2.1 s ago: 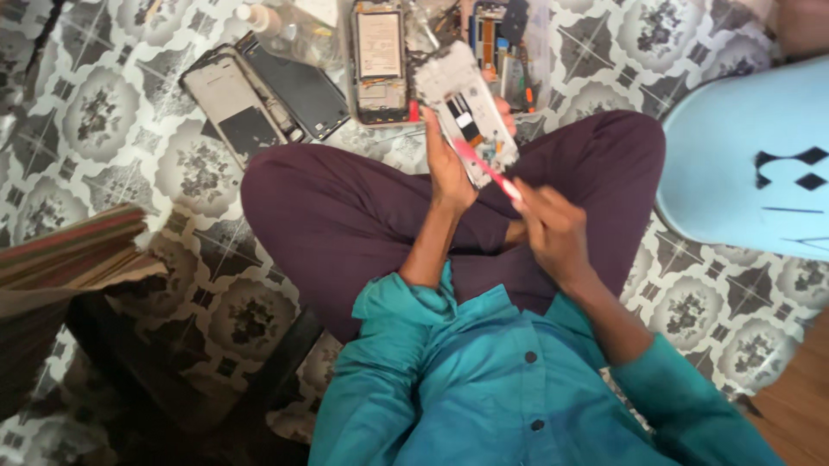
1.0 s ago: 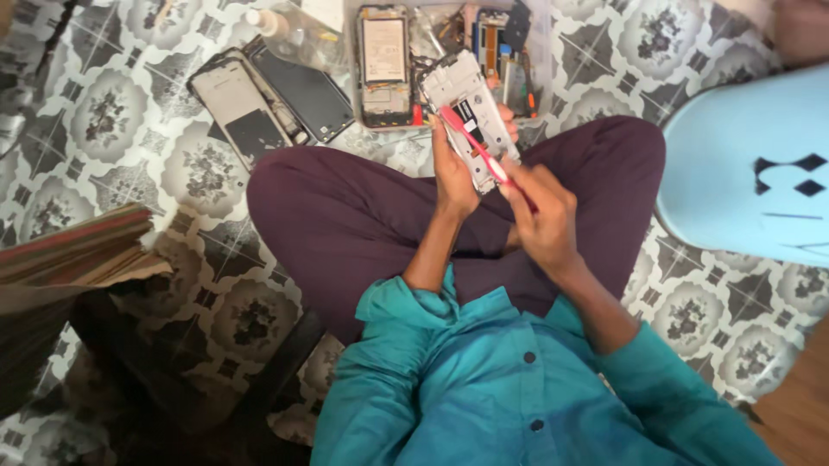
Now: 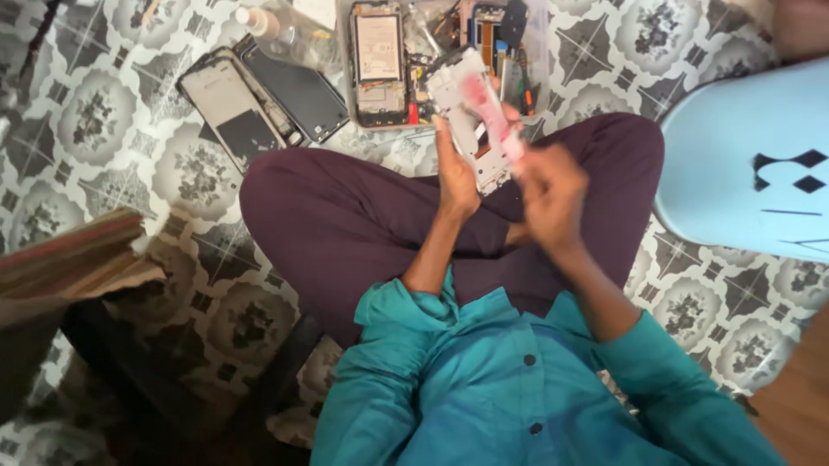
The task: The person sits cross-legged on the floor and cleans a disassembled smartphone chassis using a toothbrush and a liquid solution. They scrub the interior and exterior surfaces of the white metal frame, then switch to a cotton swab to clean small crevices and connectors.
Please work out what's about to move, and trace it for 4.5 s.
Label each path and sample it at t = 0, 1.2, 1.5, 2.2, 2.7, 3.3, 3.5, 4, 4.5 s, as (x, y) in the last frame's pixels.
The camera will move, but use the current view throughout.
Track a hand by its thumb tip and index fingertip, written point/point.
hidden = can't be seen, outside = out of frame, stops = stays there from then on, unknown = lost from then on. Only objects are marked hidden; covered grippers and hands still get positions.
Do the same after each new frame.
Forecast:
white smartphone chassis: (474, 122) (476, 124) (484, 127) (482, 124) (505, 131) (494, 131) (497, 127) (482, 121) (483, 123)
pink toothbrush: (503, 133) (481, 128) (510, 111) (491, 128) (535, 105) (539, 114) (514, 130) (537, 140) (530, 146)
left hand: (431, 116)/(489, 85) (441, 121)/(499, 109) (445, 124)/(495, 108) (449, 119)/(501, 105) (468, 122)/(517, 117) (457, 122)/(515, 112) (460, 120)/(516, 111) (445, 114)/(503, 104) (442, 117)/(501, 105)
right hand: (516, 171)/(515, 163) (527, 143)/(521, 130) (536, 145)/(529, 142) (536, 143)/(531, 136) (550, 139)/(551, 123) (559, 146)/(555, 144) (558, 149)/(550, 142) (570, 159)/(568, 144) (551, 175)/(552, 156)

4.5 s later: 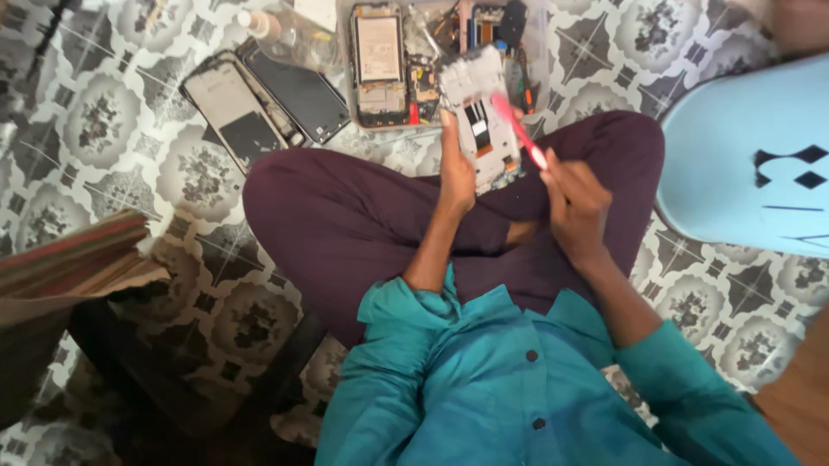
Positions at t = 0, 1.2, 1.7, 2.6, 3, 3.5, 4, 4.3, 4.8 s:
white smartphone chassis: (479, 120) (476, 116) (460, 115) (451, 118) (447, 113) (451, 114) (449, 115) (440, 116) (447, 115)
pink toothbrush: (526, 142) (531, 173) (527, 183) (512, 193) (511, 203) (506, 205) (512, 204) (498, 213) (506, 219)
left hand: (438, 115)/(497, 102) (441, 116)/(503, 106) (425, 116)/(487, 94) (406, 121)/(467, 93) (402, 120)/(456, 83) (404, 121)/(460, 88) (403, 121)/(458, 86) (397, 125)/(452, 90) (404, 121)/(453, 81)
right hand: (548, 172)/(548, 153) (546, 193)/(548, 173) (542, 205)/(542, 184) (535, 215)/(533, 204) (543, 225)/(541, 219) (538, 224)/(532, 216) (541, 224)/(538, 218) (535, 224)/(532, 207) (543, 232)/(540, 217)

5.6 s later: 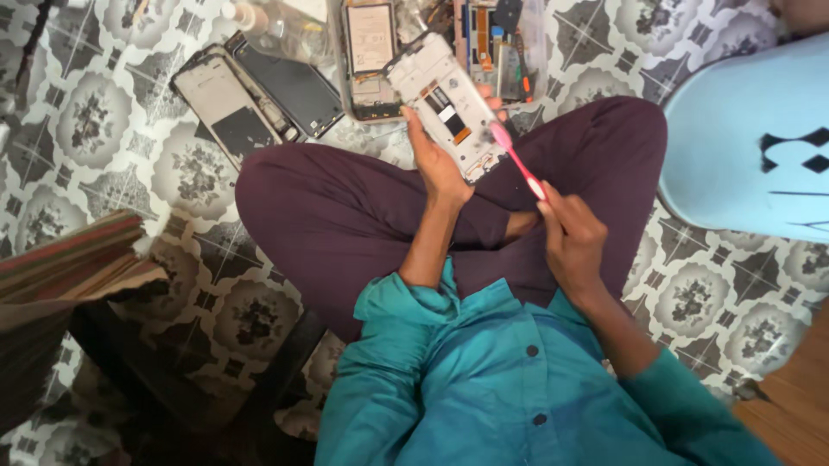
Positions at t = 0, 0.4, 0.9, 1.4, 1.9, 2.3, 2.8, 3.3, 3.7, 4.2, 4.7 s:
white smartphone chassis: (447, 107) (471, 113) (476, 112) (482, 116) (490, 119) (491, 121) (497, 122) (495, 118) (497, 116) (485, 118) (493, 118)
pink toothbrush: (526, 173) (521, 135) (525, 118) (529, 117) (534, 117) (535, 105) (540, 98) (499, 124) (530, 110) (512, 116) (526, 107)
left hand: (404, 110)/(468, 80) (422, 108)/(489, 88) (430, 110)/(493, 92) (443, 113)/(506, 102) (448, 109)/(514, 100) (448, 111)/(516, 99) (457, 111)/(518, 100) (457, 112)/(512, 101) (446, 111)/(505, 91) (444, 113)/(493, 93) (454, 111)/(502, 95)
right hand: (542, 198)/(543, 179) (544, 172)/(543, 151) (547, 155)/(547, 136) (551, 152)/(551, 134) (549, 150)/(549, 132) (551, 144)/(549, 124) (551, 134)/(548, 118) (535, 151)/(528, 132) (542, 154)/(533, 139) (528, 153)/(524, 122) (536, 149)/(528, 134)

